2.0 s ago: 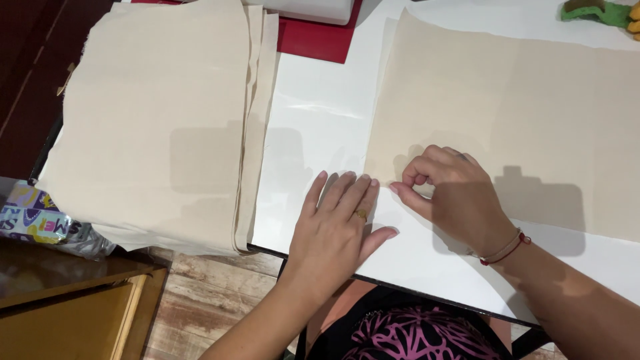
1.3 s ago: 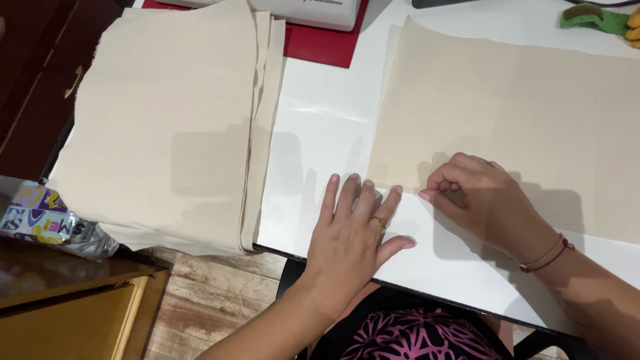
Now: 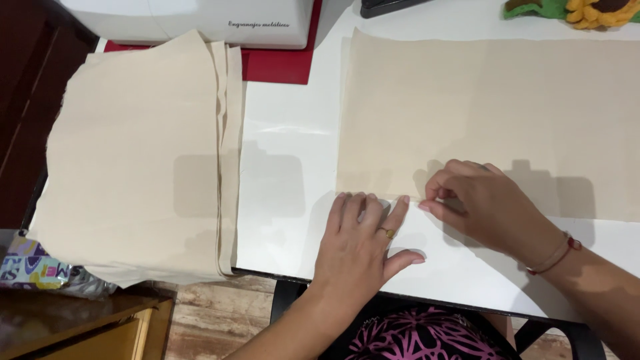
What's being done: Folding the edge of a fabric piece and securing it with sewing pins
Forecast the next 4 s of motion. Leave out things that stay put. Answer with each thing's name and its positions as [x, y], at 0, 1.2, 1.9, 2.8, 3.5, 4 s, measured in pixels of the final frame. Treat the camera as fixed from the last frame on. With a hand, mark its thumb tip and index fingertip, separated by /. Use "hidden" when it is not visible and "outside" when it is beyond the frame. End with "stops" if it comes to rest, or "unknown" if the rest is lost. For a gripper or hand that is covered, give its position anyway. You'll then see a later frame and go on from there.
beige rectangular fabric piece: [500, 124] [518, 125] [510, 125] [511, 125] [505, 127] [488, 128]
left hand: [426, 260]/[402, 196] [466, 265]/[440, 198] [472, 267]/[440, 200] [490, 273]/[466, 199] [497, 269]/[477, 203] [496, 273]/[466, 203]
right hand: [425, 205]/[434, 203] [464, 205]/[473, 202] [472, 207]/[481, 205] [495, 211]/[507, 210] [504, 216]/[519, 214] [495, 212]/[506, 214]

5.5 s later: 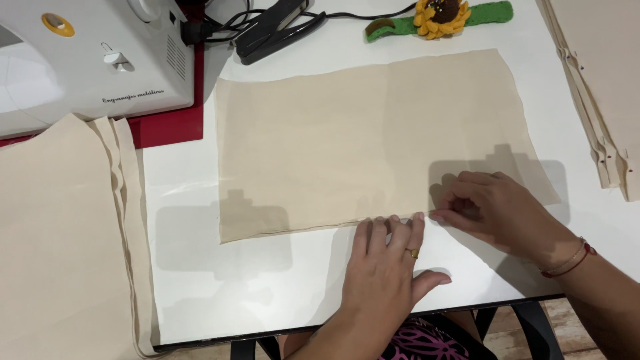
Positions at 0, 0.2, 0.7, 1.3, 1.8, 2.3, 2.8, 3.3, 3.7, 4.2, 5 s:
left hand: [449, 277]/[416, 212] [450, 274]/[418, 211] [462, 276]/[432, 212] [479, 274]/[446, 209] [490, 275]/[456, 207] [506, 277]/[467, 207] [516, 279]/[480, 207] [522, 270]/[495, 207] [535, 275]/[504, 204] [551, 277]/[511, 204] [555, 269]/[526, 199]
right hand: [434, 217]/[457, 214] [444, 219]/[455, 211] [447, 216]/[472, 217] [466, 214]/[488, 214] [486, 209]/[500, 210] [507, 208]/[511, 209] [514, 212]/[523, 207] [523, 211]/[531, 208] [537, 207]/[534, 205] [534, 204]/[544, 202] [546, 207]/[547, 200]

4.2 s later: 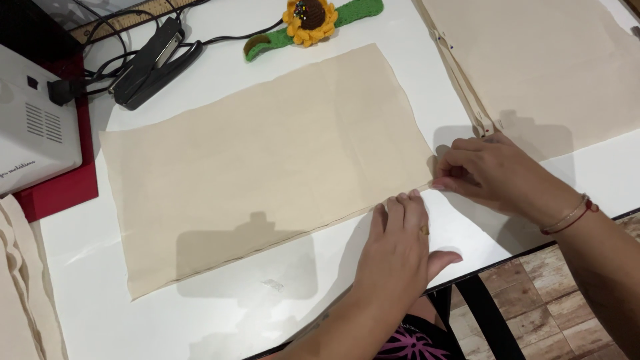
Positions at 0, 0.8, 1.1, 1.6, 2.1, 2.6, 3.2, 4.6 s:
beige rectangular fabric piece: [270, 165] [269, 168] [268, 167] [269, 169] [267, 167] [268, 165] [231, 184] [220, 180]
left hand: [460, 255]/[410, 192] [463, 246]/[424, 183] [465, 245]/[426, 180] [464, 244]/[430, 182] [463, 241]/[429, 180] [320, 281]/[319, 240] [158, 326]/[166, 298] [156, 271]/[157, 279]
right hand: [436, 186]/[447, 181] [445, 187]/[446, 179] [443, 178]/[457, 182] [463, 179]/[462, 165] [459, 196]/[448, 176] [432, 188]/[426, 179] [184, 293]/[172, 297] [180, 266]/[191, 265]

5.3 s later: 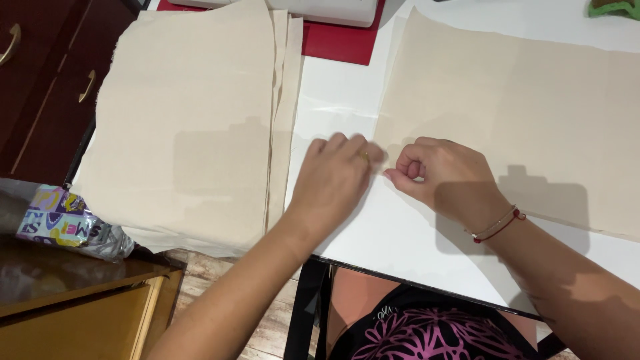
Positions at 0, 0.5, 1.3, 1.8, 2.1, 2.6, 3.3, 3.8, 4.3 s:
beige rectangular fabric piece: [525, 125] [525, 127] [534, 126] [541, 127] [545, 128] [561, 132] [557, 132] stops
left hand: [367, 174]/[369, 167] [373, 195]/[373, 186] [418, 239]/[400, 173] [427, 251]/[411, 178] [424, 252]/[414, 180] [416, 261]/[421, 183] stops
right hand: [392, 176]/[406, 183] [406, 182]/[414, 184] [438, 186]/[443, 190] [440, 187]/[452, 197] [435, 186]/[451, 197] [500, 140]/[497, 137] outside outside outside

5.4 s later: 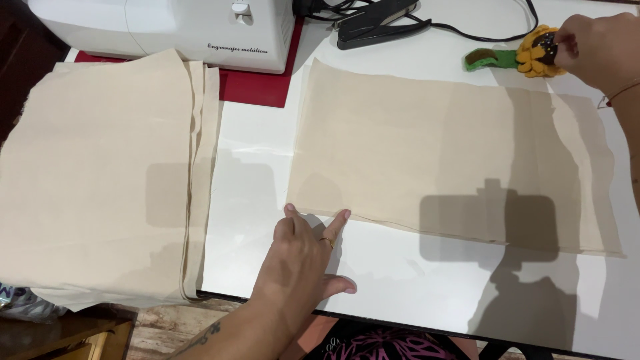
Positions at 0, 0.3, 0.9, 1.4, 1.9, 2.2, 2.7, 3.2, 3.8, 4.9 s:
beige rectangular fabric piece: [450, 156] [449, 156] [449, 156] [446, 159] [448, 163] [445, 157] [440, 158] [433, 161] [429, 158] [423, 160]
red-headed sewing pin: hidden hidden hidden [448, 142] [397, 164] [366, 199] [345, 217] [337, 212] [334, 212] [331, 210]
left hand: [352, 290]/[347, 211] [352, 290]/[347, 212] [352, 290]/[347, 211] [355, 288]/[346, 209] [361, 287]/[348, 208] [363, 281]/[350, 209] [363, 278]/[351, 207] [343, 262]/[316, 204] [340, 259]/[315, 205] [338, 254]/[323, 209]
right hand: [563, 44]/[566, 35] [561, 42]/[563, 34] [526, 51]/[524, 60] [460, 135]/[451, 142] [406, 160]/[402, 159] [386, 198]/[375, 197] [358, 218]/[355, 218] [363, 216]/[348, 214] [364, 216]/[355, 219] [357, 206]/[341, 211]

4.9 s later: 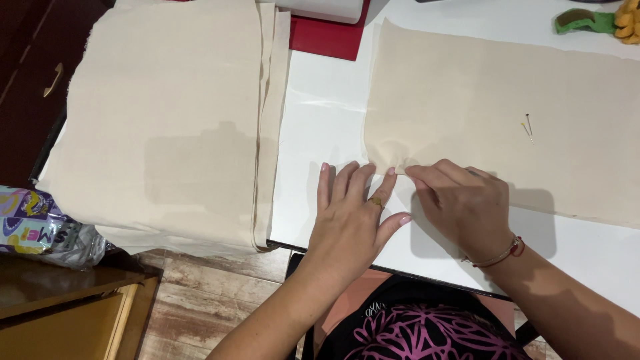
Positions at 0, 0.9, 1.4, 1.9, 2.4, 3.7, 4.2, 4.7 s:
beige rectangular fabric piece: [518, 122] [524, 119] [527, 122] [528, 122] [530, 124] [539, 125] [539, 125] [532, 124]
left hand: [408, 216]/[392, 171] [387, 208]/[363, 171] [443, 238]/[432, 187] [464, 250]/[435, 180] [474, 249]/[438, 193] [504, 256]/[484, 191] [520, 261]/[507, 194] [524, 259]/[512, 196]
right hand: [428, 170]/[408, 175] [419, 198]/[412, 191] [451, 198]/[453, 192] [450, 191]/[466, 196] [465, 195]/[473, 201] [500, 199]/[510, 207] [521, 205]/[526, 207] [543, 207]/[542, 210]

